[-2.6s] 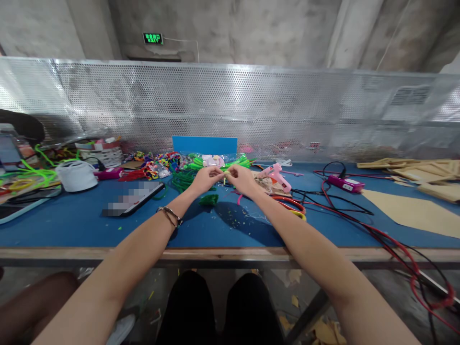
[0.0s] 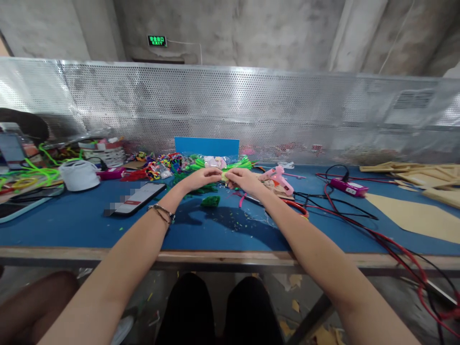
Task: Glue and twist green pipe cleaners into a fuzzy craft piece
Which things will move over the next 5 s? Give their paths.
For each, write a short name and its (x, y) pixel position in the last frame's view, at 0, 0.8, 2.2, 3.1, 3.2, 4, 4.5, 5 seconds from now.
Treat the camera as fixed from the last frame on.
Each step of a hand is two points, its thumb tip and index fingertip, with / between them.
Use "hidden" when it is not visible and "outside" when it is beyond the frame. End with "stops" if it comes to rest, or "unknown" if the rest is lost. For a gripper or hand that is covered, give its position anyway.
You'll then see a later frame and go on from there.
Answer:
dark green fuzzy craft piece: (211, 201) (218, 188) (221, 181) (227, 185) (226, 185) (220, 177) (214, 173) (214, 179)
left hand: (223, 181)/(223, 180) (218, 198)/(227, 189) (225, 186)/(228, 182) (225, 190)/(231, 186) (225, 190)/(230, 186) (226, 181)/(228, 178) (223, 174)/(221, 177) (219, 165)/(220, 183)
right hand: (223, 175)/(226, 182) (227, 180)/(225, 184) (225, 181)/(229, 182) (232, 185)/(234, 182) (232, 184)/(233, 182) (225, 178)/(220, 181) (234, 181)/(225, 179) (217, 193)/(219, 189)

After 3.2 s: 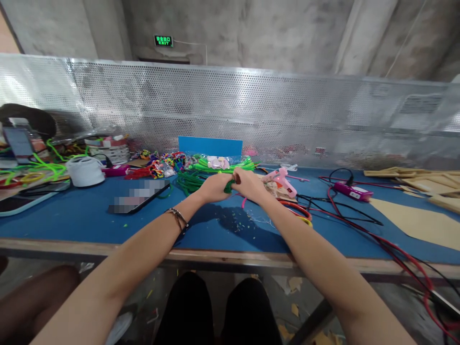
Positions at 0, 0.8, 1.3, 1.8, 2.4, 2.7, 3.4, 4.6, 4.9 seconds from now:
dark green fuzzy craft piece: (229, 185) (224, 177) (218, 173) (218, 179) (220, 180) (221, 178) (225, 199) stops
short lime green pipe cleaner: hidden hidden hidden hidden hidden (229, 171) (237, 175) stops
left hand: (228, 191)/(234, 186) (230, 181)/(232, 179) (227, 175)/(224, 177) (223, 165)/(224, 183) (225, 169)/(224, 184) (225, 167)/(229, 182) (238, 178)/(234, 186) (238, 179)/(238, 189) (238, 178)/(239, 187)
right hand: (235, 185)/(236, 182) (228, 178)/(224, 181) (237, 182)/(228, 179) (220, 193)/(222, 189) (220, 186)/(223, 188) (232, 170)/(227, 169) (238, 175)/(234, 177) (239, 174)/(238, 178) (239, 175)/(238, 180)

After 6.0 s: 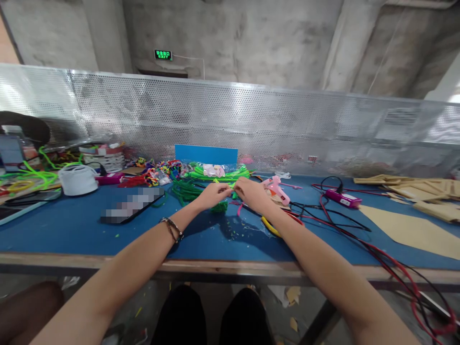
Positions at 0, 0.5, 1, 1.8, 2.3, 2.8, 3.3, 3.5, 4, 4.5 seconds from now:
right hand: (235, 189)/(233, 193) (234, 182)/(234, 183) (234, 185)/(234, 188) (232, 183)/(232, 187) (233, 187)/(231, 190) (234, 182)/(235, 185) (233, 187)/(232, 190) (233, 184)/(232, 186) (232, 188)/(233, 191) (233, 189)/(232, 191)

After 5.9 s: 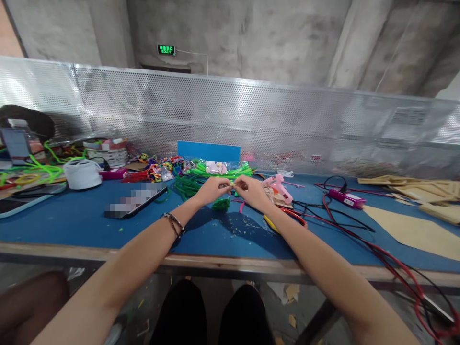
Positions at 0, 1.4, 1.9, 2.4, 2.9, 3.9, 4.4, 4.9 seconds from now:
dark green fuzzy craft piece: (221, 204) (226, 198) (226, 197) (226, 198) (227, 200) (225, 196) (227, 201) (226, 200)
left hand: (234, 188)/(231, 193) (230, 210)/(235, 204) (230, 207)/(230, 203) (231, 208)/(232, 202) (229, 208)/(232, 205) (229, 204)/(231, 200) (232, 211)/(226, 207) (231, 209)/(226, 207)
right hand: (235, 187)/(233, 188) (229, 201)/(223, 201) (231, 200)/(225, 198) (231, 201)/(226, 202) (233, 202)/(230, 206) (231, 199)/(227, 201) (229, 185)/(226, 184) (216, 185)/(217, 182)

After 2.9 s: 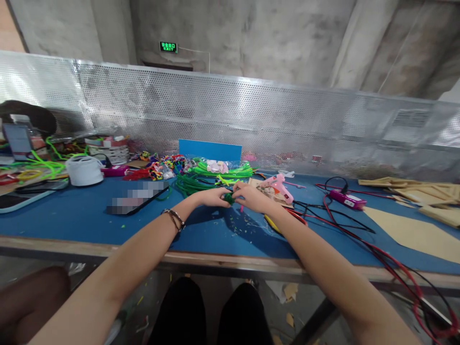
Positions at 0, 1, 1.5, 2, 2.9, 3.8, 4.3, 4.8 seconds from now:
short lime green pipe cleaner: hidden hidden hidden hidden (233, 170) (236, 178) (233, 180) (233, 182)
left hand: (230, 207)/(233, 204) (230, 203)/(231, 199) (232, 210)/(227, 206) (232, 208)/(227, 205) (230, 182)/(228, 176) (236, 181)/(233, 190) (233, 178)/(233, 188) (233, 185)/(232, 192)
right hand: (234, 201)/(231, 205) (232, 198)/(228, 199) (230, 184)/(227, 183) (217, 184)/(218, 181) (242, 171)/(236, 170) (238, 173)/(237, 172) (235, 176)/(236, 177) (236, 183)/(235, 186)

